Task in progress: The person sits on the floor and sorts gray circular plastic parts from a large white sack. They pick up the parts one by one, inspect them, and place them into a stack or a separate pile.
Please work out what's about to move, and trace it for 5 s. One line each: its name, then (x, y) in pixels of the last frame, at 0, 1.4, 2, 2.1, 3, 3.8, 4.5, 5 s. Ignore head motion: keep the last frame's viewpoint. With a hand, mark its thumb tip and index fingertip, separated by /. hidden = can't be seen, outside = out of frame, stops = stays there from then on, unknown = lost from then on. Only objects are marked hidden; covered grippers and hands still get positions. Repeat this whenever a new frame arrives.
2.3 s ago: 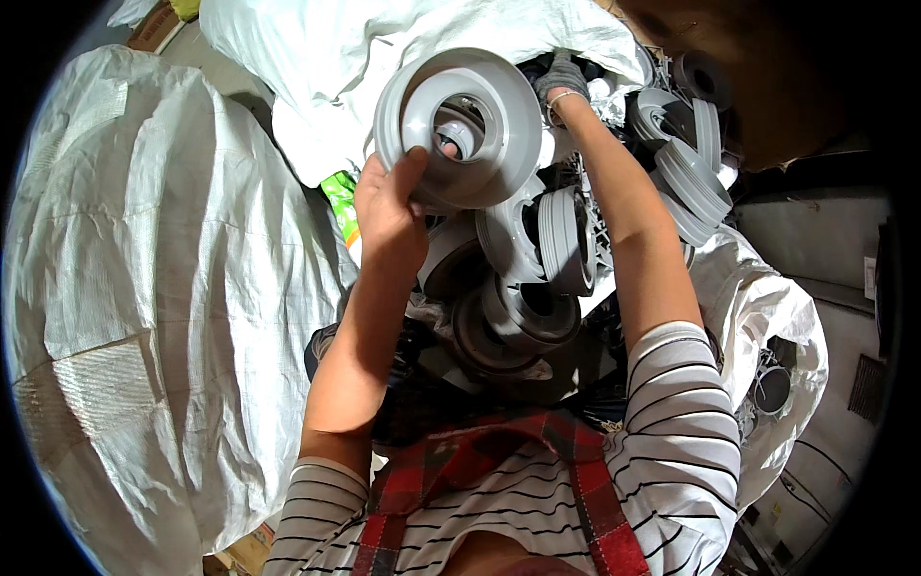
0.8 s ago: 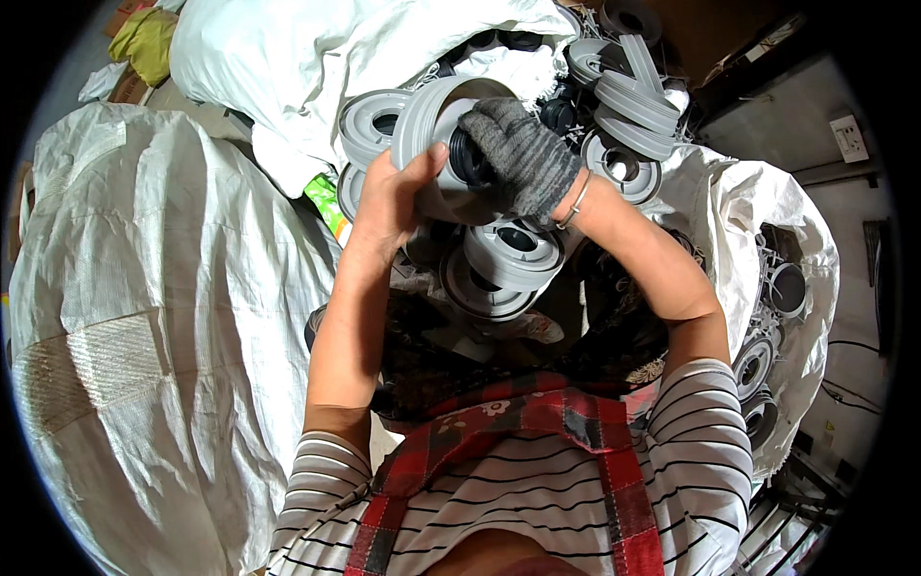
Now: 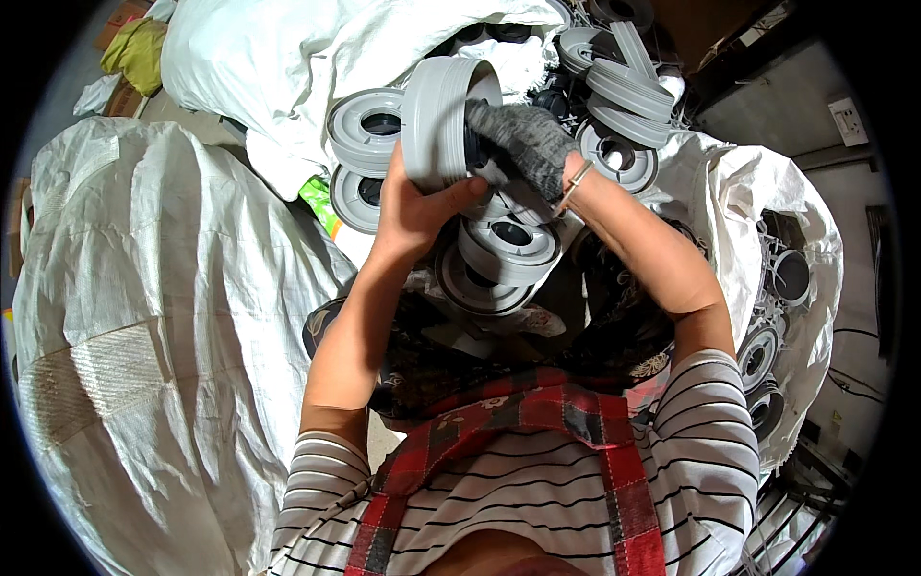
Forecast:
gray plastic ring lid: (449, 127) (447, 132) (379, 116) (391, 108) (375, 112) stops
gray plastic ring lid: (630, 88) (630, 88) (617, 83) (621, 81) (412, 119) (439, 119) (495, 159) (498, 167)
gray plastic ring lid: (626, 121) (626, 121) (626, 121) (626, 121) (626, 121) (626, 121) (608, 94) (507, 29)
black threaded cap: (476, 137) (474, 135) (380, 112) (391, 101) hidden (382, 108) stops
black threaded cap: hidden hidden (492, 116) (492, 116) (464, 76) (465, 124) (497, 153) (496, 164)
left hand: (477, 178)/(454, 137) (473, 200)/(439, 147) (398, 156)/(369, 115) (418, 146)/(383, 113) (405, 126)/(425, 119) (461, 162)/(453, 139) (493, 233)/(501, 167) (421, 109)/(422, 84)
right hand: (457, 137)/(465, 142) (462, 170)/(474, 165) (606, 80)/(615, 62) (615, 90)/(621, 75) (473, 100)/(480, 86) (460, 143)/(471, 142) (576, 81)/(592, 60) (535, 97)/(531, 76)

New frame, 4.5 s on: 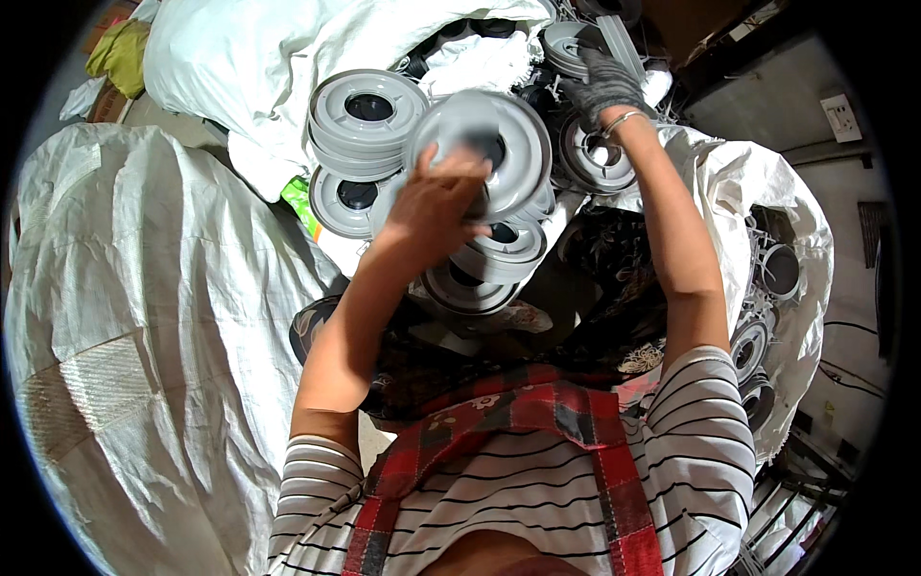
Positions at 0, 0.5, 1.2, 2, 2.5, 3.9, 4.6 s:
gray plastic ring lid: (597, 89) (492, 24) (346, 93) (356, 119) (374, 131) (478, 143) (479, 152)
gray plastic ring lid: (597, 150) (597, 150) (597, 150) (597, 150) (597, 150) (606, 150) (581, 139)
black threaded cap: hidden hidden hidden (420, 78) (419, 124) (478, 142) (478, 149)
left hand: (478, 231)/(486, 164) (403, 107)/(406, 81) (373, 111)/(387, 101) (347, 128)/(383, 110) (373, 144)/(389, 126) (489, 219)/(492, 155) (444, 136)/(441, 115)
right hand: (564, 76)/(581, 55) (521, 93)/(518, 71) (547, 78)/(555, 77) (434, 100)/(438, 49) (429, 158)/(401, 82) (622, 110)/(624, 101) (602, 95)/(591, 101)

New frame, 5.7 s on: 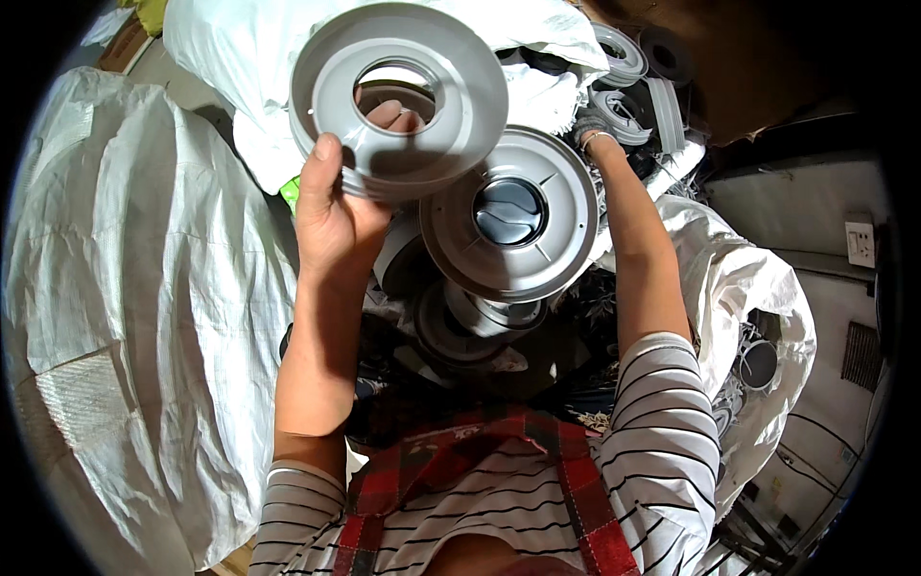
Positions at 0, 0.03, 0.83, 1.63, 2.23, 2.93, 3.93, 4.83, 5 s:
gray plastic ring lid: (508, 212) (508, 212) (508, 212) (508, 212) (508, 212) (508, 212) (570, 172) hidden hidden
gray plastic ring lid: (399, 101) (396, 99) (340, 163) (372, 182) (376, 282) (482, 178) (596, 162) hidden hidden
black threaded cap: hidden hidden hidden (519, 94) (443, 220) hidden hidden hidden hidden
left hand: (312, 139)/(368, 95) (312, 140)/(374, 99) (303, 193)/(367, 155) (349, 195)/(402, 145) (350, 275)/(408, 208) (475, 321)/(418, 192) (468, 182)/(483, 187) unknown
right hand: (576, 128)/(577, 121) (574, 131)/(576, 125) (588, 128)/(587, 94) (550, 64)/(543, 37) (464, 276)/(408, 167) (509, 176)/(483, 132) (626, 181)/(596, 169) unknown

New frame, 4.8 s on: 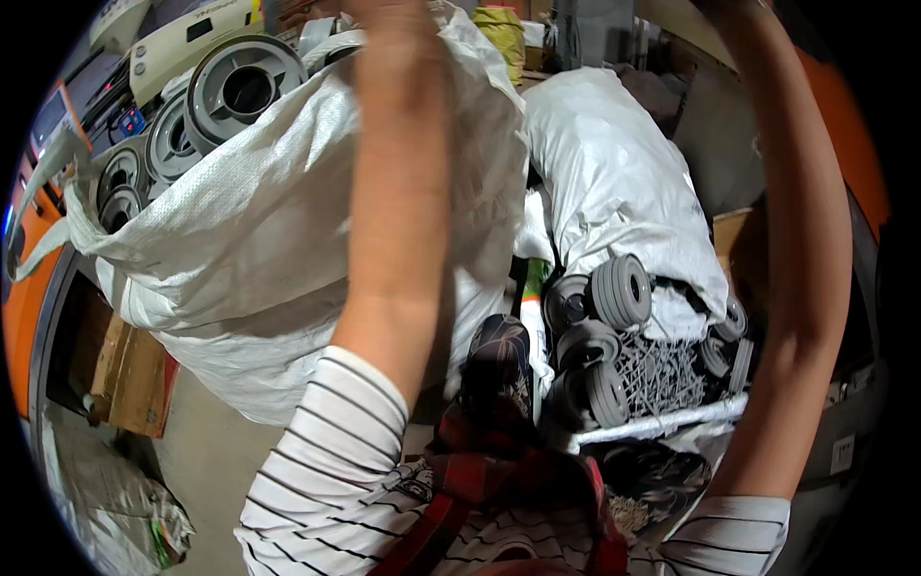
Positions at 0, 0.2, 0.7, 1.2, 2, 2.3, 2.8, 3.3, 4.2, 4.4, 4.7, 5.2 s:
gray plastic ring lid: (630, 288) (630, 288) (630, 288) (630, 288) (647, 288) (641, 285) (672, 301) hidden hidden hidden hidden hidden
black threaded cap: (635, 287) (635, 287) (635, 287) (635, 287) (635, 299) (627, 296) (664, 312) hidden hidden hidden hidden hidden
gray plastic ring lid: hidden hidden hidden (585, 246) (560, 255) (586, 244) (622, 267) hidden hidden hidden hidden hidden
large white woven bulk sack: (281, 245) (281, 245) (281, 245) (281, 245) (281, 245) (281, 245) (281, 245) (281, 245) (377, 253) (363, 260) (394, 241) (374, 207)
left hand: outside outside (564, 116)/(546, 78) (570, 193)/(543, 177) (533, 234)/(525, 237) (571, 264)/(575, 277) (607, 294)/(619, 303) outside (466, 68)/(428, 63) (468, 78)/(426, 75) (542, 55)/(528, 30) (459, 9)/(445, 1)
right hand: outside outside (662, 282)/(664, 293) (661, 350)/(662, 350) (639, 321)/(624, 329) (633, 317)/(618, 321) (658, 335)/(649, 328) outside (617, 399)/(628, 399) (608, 401)/(614, 403) (610, 390)/(613, 392) (593, 397)/(600, 387)

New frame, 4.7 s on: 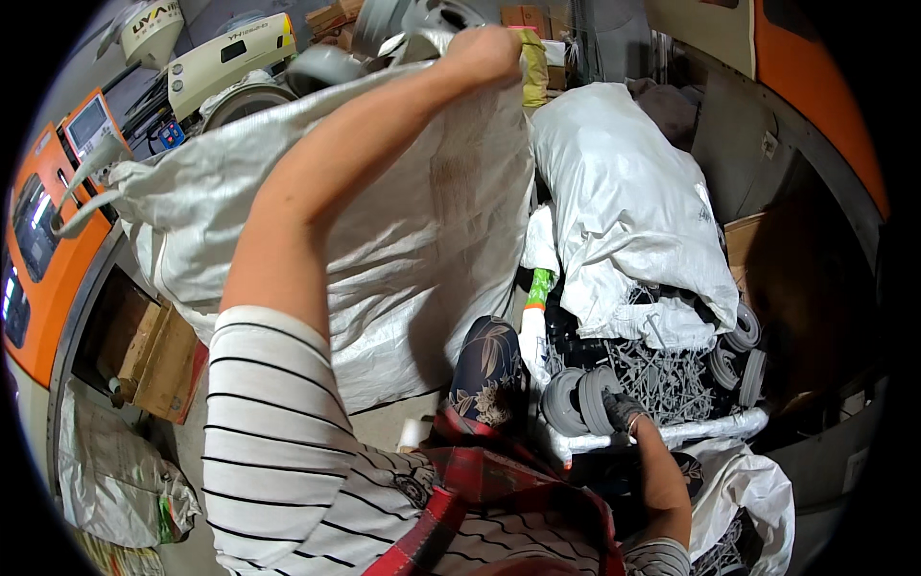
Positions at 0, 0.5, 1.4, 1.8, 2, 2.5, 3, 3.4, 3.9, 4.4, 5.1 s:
gray plastic ring lid: (600, 400) (594, 398) (592, 395) (602, 381) (617, 379) (674, 321) hidden hidden hidden hidden hidden
gray plastic ring lid: (567, 402) (567, 402) (569, 391) (582, 377) (583, 373) (636, 295) hidden hidden hidden hidden hidden
large white woven bulk sack: (360, 238) (358, 225) (361, 269) (575, 205) stops
gray plastic ring lid: (753, 377) (753, 377) (753, 377) (753, 377) (753, 377) (753, 377) (753, 377) (753, 377) (756, 367) (757, 370) (594, 365)
left hand: (502, 70)/(489, 48) (430, 37)/(419, 31) (517, 128)/(510, 130) (577, 333)/(561, 308) (586, 372)/(567, 381) (624, 322)/(616, 308) (477, 149)/(473, 122) (626, 292)/(634, 269) (610, 254)/(621, 237) (603, 245)/(613, 231) (600, 244)/(611, 231)
right hand: (604, 396)/(610, 399) (586, 402)/(596, 394) (560, 423)/(585, 376) (589, 405)/(622, 373) (597, 396)/(625, 379) (657, 329)/(674, 315) (527, 239)/(530, 210) (658, 371)/(673, 361) (737, 369)/(766, 357) (745, 368)/(763, 357) (711, 351)/(718, 349)

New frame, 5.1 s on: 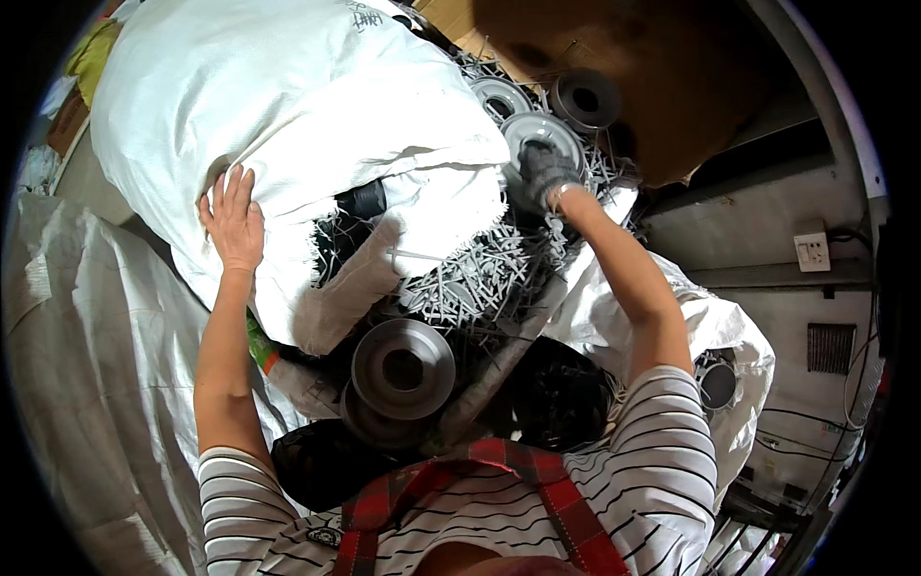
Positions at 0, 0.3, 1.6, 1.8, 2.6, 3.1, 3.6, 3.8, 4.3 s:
gray plastic ring lid: (540, 156) (490, 292) (442, 349) stops
gray plastic ring lid: (536, 120) (536, 120) (538, 234) (491, 356) (522, 401) stops
gray plastic ring lid: (498, 104) (498, 104) (564, 227) (571, 243) (465, 306) stops
gray plastic ring lid: (584, 99) (584, 99) (584, 99) (584, 99) (597, 125) (549, 210) (391, 289) (308, 281) (309, 273)
left hand: (253, 204)/(249, 170) (255, 199)/(251, 167) (254, 198)/(251, 166) (250, 201)/(248, 169) (255, 197)/(252, 165) (284, 204)/(269, 168) (318, 324)/(348, 298) (275, 317)/(293, 281) (281, 292)/(280, 260)
right hand: (520, 177)/(526, 163) (527, 318)/(508, 270) (525, 220)/(521, 193) (562, 212)/(576, 183) (603, 132)/(619, 113) (586, 234)/(604, 197) (542, 261)/(557, 230) (539, 228)/(547, 204) (524, 216)/(532, 210)

